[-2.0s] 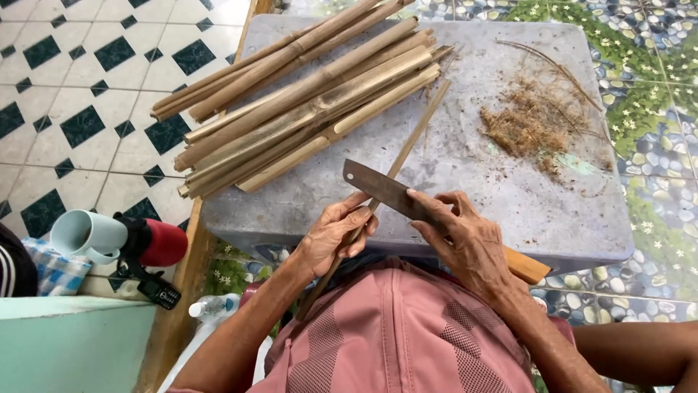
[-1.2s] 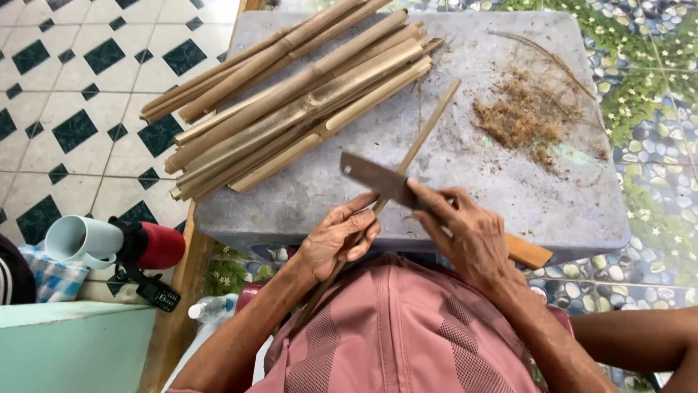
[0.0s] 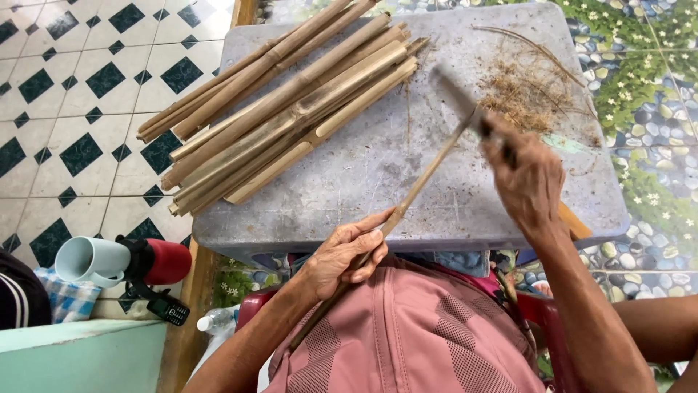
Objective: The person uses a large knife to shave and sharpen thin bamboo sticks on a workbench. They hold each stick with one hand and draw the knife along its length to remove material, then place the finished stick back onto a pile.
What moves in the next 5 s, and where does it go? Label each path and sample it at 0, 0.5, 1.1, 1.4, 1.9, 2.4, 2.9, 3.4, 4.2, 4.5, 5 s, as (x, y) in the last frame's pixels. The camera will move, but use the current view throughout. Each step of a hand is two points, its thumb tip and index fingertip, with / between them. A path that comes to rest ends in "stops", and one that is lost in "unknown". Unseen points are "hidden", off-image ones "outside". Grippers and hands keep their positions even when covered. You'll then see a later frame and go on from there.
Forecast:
large knife with wooden handle: (506, 148) (483, 183) (499, 173) (479, 187) (444, 199) (430, 211) (474, 175) (506, 160) (461, 181) (499, 165) (483, 187)
thin bamboo stick: (390, 224) (370, 209) (385, 225) (382, 218) (375, 210) (367, 209) (377, 218) (383, 226) (371, 219) (377, 227) (340, 199)
left hand: (379, 234)/(396, 212) (367, 220)/(382, 199) (380, 236)/(395, 213) (375, 228)/(392, 207) (364, 222)/(386, 202) (358, 217)/(376, 192) (366, 225)/(388, 204) (375, 234)/(396, 211) (360, 221)/(382, 201) (368, 229)/(389, 209) (342, 204)/(347, 182)
right hand: (495, 143)/(495, 122) (456, 184)/(454, 160) (484, 169)/(486, 144) (456, 188)/(458, 166) (424, 205)/(421, 175) (415, 221)/(410, 191) (456, 182)/(460, 154) (489, 160)/(496, 129) (444, 187)/(446, 155) (481, 166)/(490, 135) (450, 184)/(453, 155)

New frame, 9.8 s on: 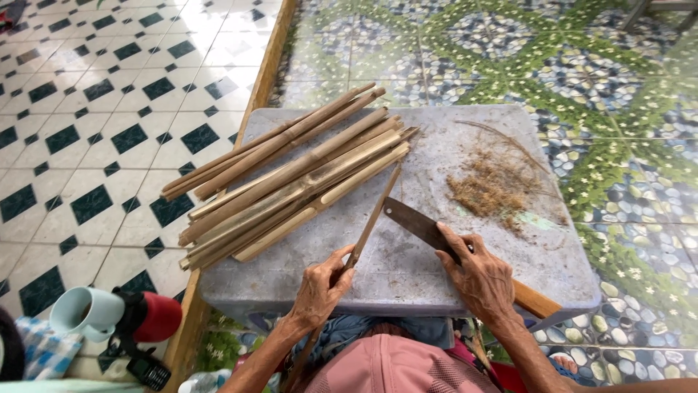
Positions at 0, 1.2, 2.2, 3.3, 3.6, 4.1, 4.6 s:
large knife with wooden handle: (469, 258) (434, 282) (417, 297) (422, 294) (452, 274) (422, 290) (432, 292)
thin bamboo stick: (349, 265) (351, 267) (364, 255) (385, 248) (415, 234) stops
left hand: (352, 271)/(357, 245) (352, 276)/(359, 249) (349, 268)/(355, 252) (349, 265)/(350, 259) (347, 266)/(347, 260) (352, 268)/(348, 272) (351, 267)/(346, 277)
right hand: (440, 253)/(442, 223) (412, 270)/(420, 240) (400, 275)/(396, 237) (406, 273)/(408, 234) (445, 250)/(448, 217) (409, 265)/(414, 226) (417, 267)/(408, 260)

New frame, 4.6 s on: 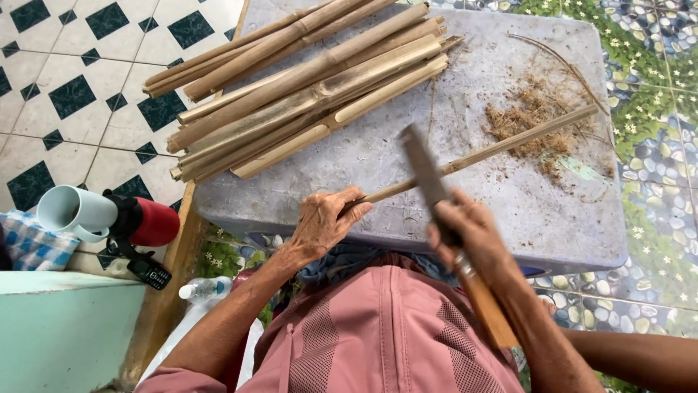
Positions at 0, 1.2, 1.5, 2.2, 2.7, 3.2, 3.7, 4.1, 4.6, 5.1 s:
large knife with wooden handle: (456, 236) (452, 230) (460, 221) (440, 244) (459, 231) (464, 229) (446, 242) (490, 220) (498, 220) (570, 202)
thin bamboo stick: (447, 169) (455, 166) (459, 166) (459, 163) (453, 160) (454, 161) (459, 160) (455, 166) (447, 165) (436, 141)
left hand: (369, 198)/(361, 208) (376, 201)/(366, 207) (374, 200)/(365, 206) (372, 196)/(372, 197) (371, 196)/(369, 192) (372, 196)/(369, 194) (373, 195)/(371, 194) (374, 198)/(371, 196) (356, 189)/(354, 187) (352, 183)/(345, 177)
right hand: (445, 207)/(434, 198) (444, 200)/(436, 199) (453, 194)/(449, 194) (425, 215)/(419, 217) (450, 200)/(443, 200) (453, 194)/(443, 201) (422, 215)/(419, 213) (479, 184)/(471, 183) (483, 186)/(478, 185) (581, 168)/(572, 169)

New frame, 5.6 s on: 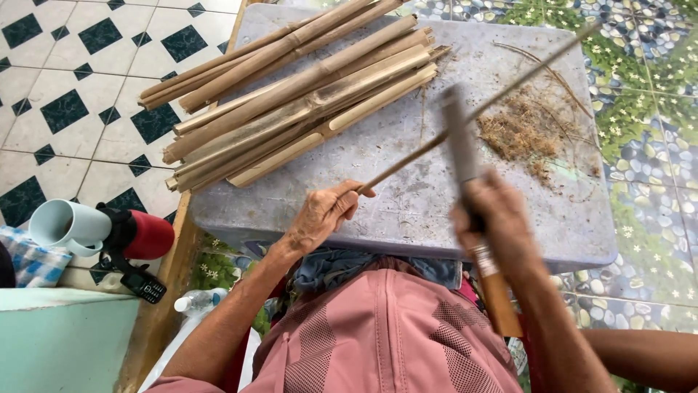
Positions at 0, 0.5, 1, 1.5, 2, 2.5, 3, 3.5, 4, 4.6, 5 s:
large knife with wooden handle: (476, 214) (435, 238) (460, 223) (465, 223) (466, 230) (550, 209) (455, 229) (548, 205) (428, 248) (425, 243) (414, 252)
thin bamboo stick: (442, 138) (435, 148) (441, 159) (444, 165) (443, 165) (437, 180) (431, 154) (434, 178) (421, 129) (428, 138) (435, 139)
left hand: (355, 191)/(371, 196) (362, 198)/(358, 199) (365, 201)/(361, 199) (368, 202)/(364, 201) (367, 201)/(364, 201) (361, 207)/(357, 203) (354, 193)/(354, 191) (356, 202)/(355, 199) (347, 189)/(362, 191) (349, 194)/(368, 180) (353, 198)/(376, 186)
right hand: (476, 183)/(465, 183) (421, 211)/(407, 208) (449, 193)/(439, 193) (454, 188)/(443, 186) (452, 197)/(448, 197) (549, 169)/(532, 167) (440, 193)/(431, 194) (552, 166)/(548, 171) (408, 218)/(396, 186) (410, 213)/(398, 176) (397, 229)/(386, 182)

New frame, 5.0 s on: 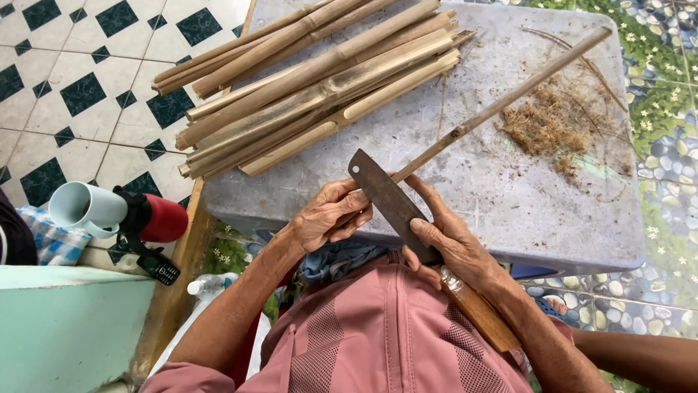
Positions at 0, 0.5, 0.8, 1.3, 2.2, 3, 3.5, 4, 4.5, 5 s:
large knife with wooden handle: (430, 251) (458, 228) (473, 222) (468, 223) (480, 210) (528, 181) (460, 250) (475, 237) (502, 228) (504, 217)
thin bamboo stick: (457, 132) (458, 140) (459, 143) (457, 142) (459, 147) (513, 93) (318, 135) (336, 162) (415, 165) (428, 163)
left hand: (367, 192)/(391, 180) (367, 194)/(391, 183) (368, 195)/(392, 184) (364, 193)/(388, 181) (362, 194)/(385, 184) (409, 194)/(406, 192) (392, 159)/(404, 150) (405, 173)/(408, 172) (386, 166)/(410, 187) (395, 180)/(390, 158)
right hand: (412, 226)/(402, 176) (441, 206)/(426, 179) (464, 193)/(448, 182) (457, 197)/(443, 196) (479, 178)/(469, 179) (534, 164)/(542, 67) (453, 233)/(433, 173) (470, 207)/(457, 180) (499, 190)/(499, 158) (503, 183)/(506, 158)

